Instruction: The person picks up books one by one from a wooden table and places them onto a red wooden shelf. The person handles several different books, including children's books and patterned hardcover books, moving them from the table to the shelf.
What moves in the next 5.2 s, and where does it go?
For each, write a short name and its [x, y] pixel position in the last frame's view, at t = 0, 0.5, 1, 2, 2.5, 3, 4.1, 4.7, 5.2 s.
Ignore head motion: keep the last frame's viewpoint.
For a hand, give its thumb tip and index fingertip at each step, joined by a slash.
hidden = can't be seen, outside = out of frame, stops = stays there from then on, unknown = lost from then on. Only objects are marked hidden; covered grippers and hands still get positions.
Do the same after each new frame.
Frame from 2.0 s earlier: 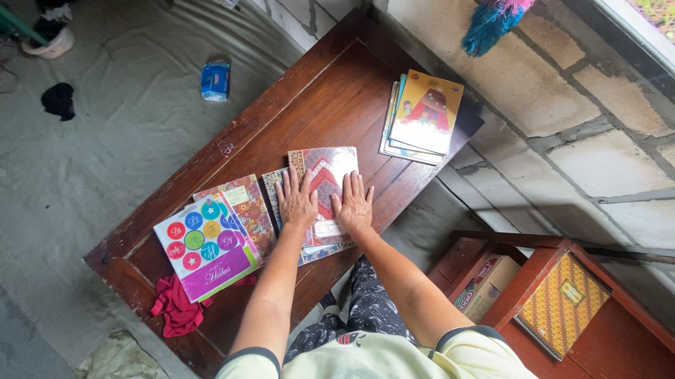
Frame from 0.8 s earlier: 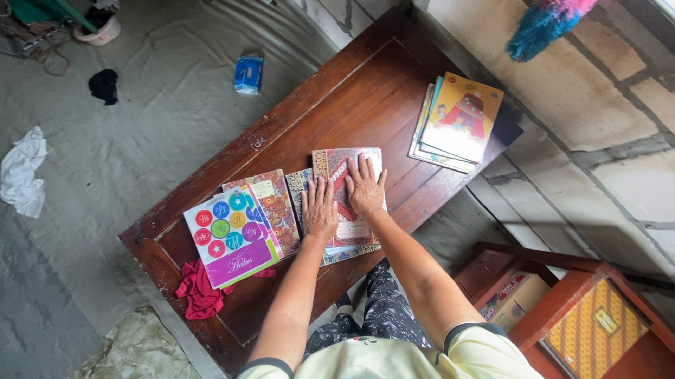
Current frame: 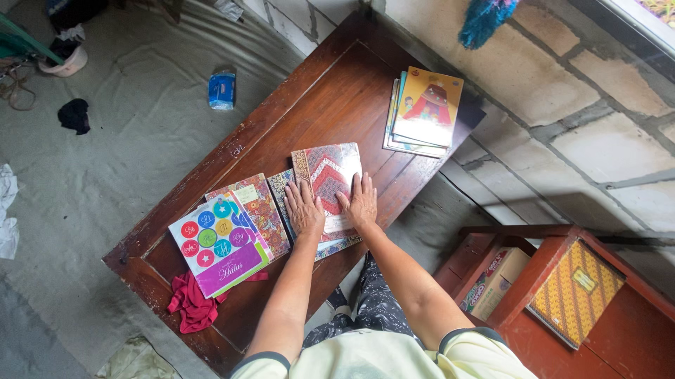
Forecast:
red diamond-patterned book: [330, 188] [333, 193] [330, 174] [386, 208] [455, 260] [507, 280] [577, 279] stops
left hand: [319, 198]/[301, 180] [309, 211]/[299, 192] [296, 192]/[292, 184] [352, 226]/[347, 208] [420, 276]/[417, 255] [472, 286]/[475, 265] [553, 287]/[554, 262] [538, 304]/[549, 279] [536, 306]/[551, 282]
right hand: [338, 194]/[358, 174] [358, 193]/[369, 177] [364, 179]/[367, 172] [421, 231]/[429, 218] [488, 290]/[499, 278] [529, 317]/[543, 308] [591, 314]/[608, 308] [573, 307]/[600, 300] [570, 309]/[598, 301]

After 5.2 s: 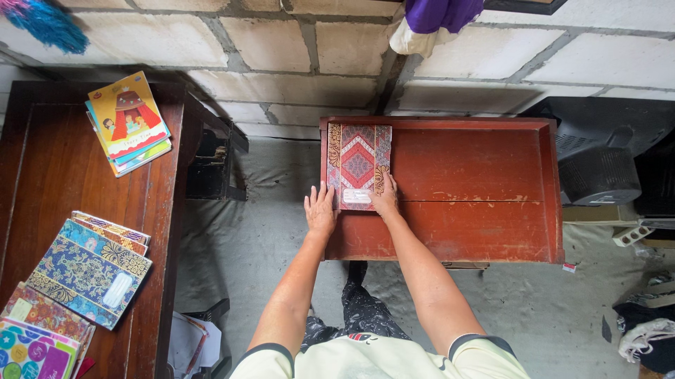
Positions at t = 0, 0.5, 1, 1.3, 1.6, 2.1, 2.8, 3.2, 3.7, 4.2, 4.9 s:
left hand: [337, 212]/[331, 186] [324, 211]/[310, 189] [262, 225]/[244, 207] [219, 241]/[197, 226] [172, 268]/[146, 257] [139, 284]/[114, 278] [112, 271]/[87, 263] [108, 274]/[83, 264] [112, 274]/[88, 264] [77, 244]/[52, 234] [97, 263]/[79, 249]
right hand: [369, 193]/[386, 170] [355, 194]/[368, 176] [297, 199]/[306, 180] [254, 210]/[259, 191] [203, 231]/[204, 212] [166, 250]/[162, 232] [119, 259]/[110, 238] [82, 240]/[76, 217] [89, 240]/[86, 217] [102, 242]/[101, 217] [104, 241]/[101, 219]

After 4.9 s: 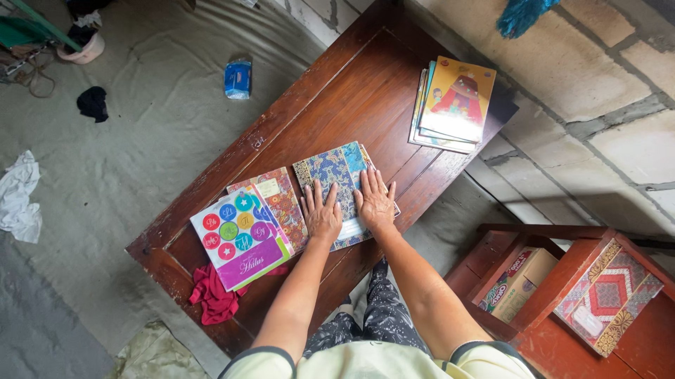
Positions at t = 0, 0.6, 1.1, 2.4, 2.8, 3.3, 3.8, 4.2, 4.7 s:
blue and gold patterned book: [339, 196] [347, 192] [370, 186] [357, 186] stops
left hand: [338, 205]/[335, 183] [342, 212]/[326, 188] [353, 208]/[345, 184] [352, 153]/[338, 132] [356, 190]/[350, 167] [354, 200]/[347, 177] [350, 205]/[345, 182] [350, 204]/[344, 181] [350, 199]/[346, 176]
right hand: [356, 191]/[364, 171] [366, 208]/[380, 187] [368, 216]/[383, 197] [366, 171]/[379, 152] [366, 172]/[377, 152] [366, 198]/[377, 178] [363, 214]/[380, 194] [366, 192]/[382, 173] [354, 157]/[367, 137]

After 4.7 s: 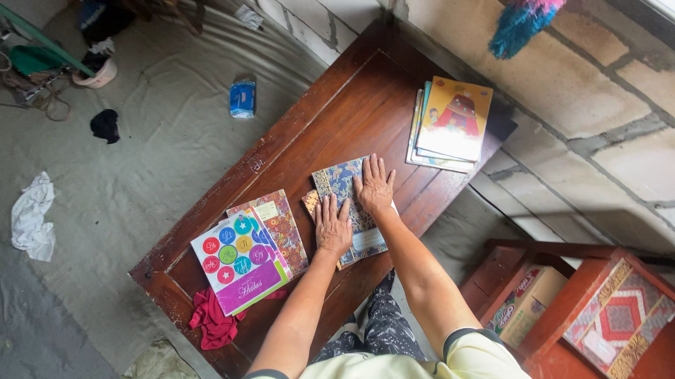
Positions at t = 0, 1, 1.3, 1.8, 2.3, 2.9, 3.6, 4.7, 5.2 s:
blue and gold patterned book: [354, 210] [361, 211] [364, 220] [362, 203] [359, 199] [350, 202] [385, 234] [526, 342] [567, 342]
left hand: [350, 220]/[346, 197] [347, 205]/[325, 186] [355, 236]/[335, 213] [332, 217]/[323, 201] [321, 219]/[320, 218] [320, 218]/[312, 207] [356, 247]/[344, 225] [491, 338]/[491, 310] [536, 338]/[537, 308]
right hand: [355, 177]/[368, 157] [371, 194]/[389, 178] [379, 209]/[395, 190] [390, 196]/[394, 187] [387, 215]/[388, 207] [386, 230]/[390, 215] [421, 257]/[431, 244] outside/[567, 370] [579, 377]/[593, 368]

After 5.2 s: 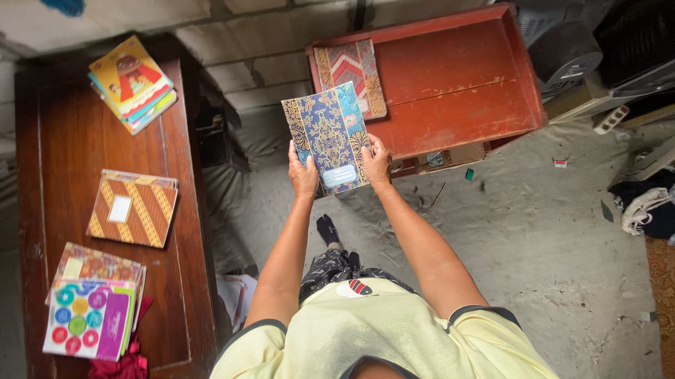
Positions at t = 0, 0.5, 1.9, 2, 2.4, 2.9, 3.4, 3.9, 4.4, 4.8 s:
blue and gold patterned book: [329, 139] [348, 105] [356, 91] [356, 91] [360, 90] [362, 79] stops
yellow Story Time book: [131, 76] [131, 76] [131, 76] [131, 76] [131, 76] [131, 76] [131, 76] [131, 76] [131, 76] [119, 61]
stack of children's books with teal cover: [147, 111] [147, 111] [147, 111] [147, 111] [147, 111] [147, 111] [147, 111] [147, 111] [147, 111] [140, 97]
left hand: [308, 157]/[289, 141] [326, 115]/[308, 97] [353, 131]/[349, 102] [353, 133]/[348, 104] [334, 129]/[318, 109] [286, 153]/[264, 141] [230, 169]/[203, 159] [197, 176]/[171, 169] [174, 146]/[149, 143] [149, 115]/[126, 115]
right hand: [364, 149]/[366, 136] [376, 111]/[382, 99] [382, 128]/[385, 91] [380, 127]/[384, 89] [357, 110]/[364, 85] [306, 123]/[306, 105] [250, 140]/[247, 123] [214, 146]/[209, 128] [189, 111]/[186, 91] [169, 87]/[171, 64]

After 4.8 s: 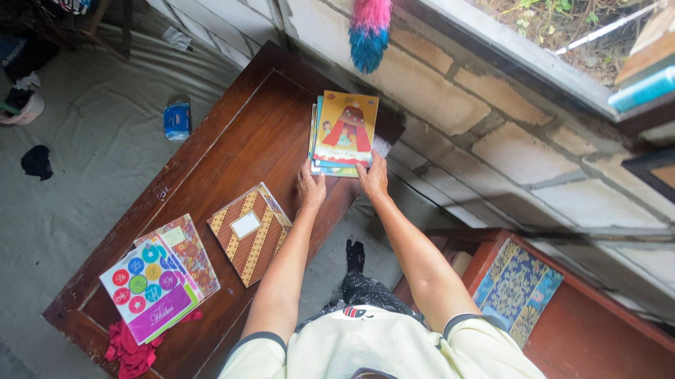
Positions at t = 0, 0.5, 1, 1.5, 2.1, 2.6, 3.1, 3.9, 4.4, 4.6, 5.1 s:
yellow Story Time book: [346, 128] [341, 121] [338, 140] [307, 165] [260, 192] [259, 193] [271, 190] [270, 198] [330, 171] [344, 156] [342, 151]
stack of children's books with teal cover: [333, 166] [336, 161] [333, 180] [300, 212] [265, 237] [262, 237] [245, 197] stops
left hand: [323, 171]/[306, 156] [323, 154]/[305, 142] [318, 166]/[305, 158] [285, 193]/[275, 183] [254, 228]/[239, 213] [253, 228]/[238, 213] [256, 222]/[250, 210] [250, 210]/[246, 201] [290, 194]/[281, 178] [302, 184]/[294, 167] [285, 183]/[275, 169]
right hand: [357, 165]/[375, 149] [349, 152]/[366, 125] [353, 160]/[373, 146] [324, 179]/[328, 172] [296, 207]/[310, 185] [291, 217]/[300, 198] [297, 206]/[319, 190] [304, 201]/[303, 195] [356, 183]/[358, 177] [368, 170]/[370, 163] [345, 169]/[356, 155]

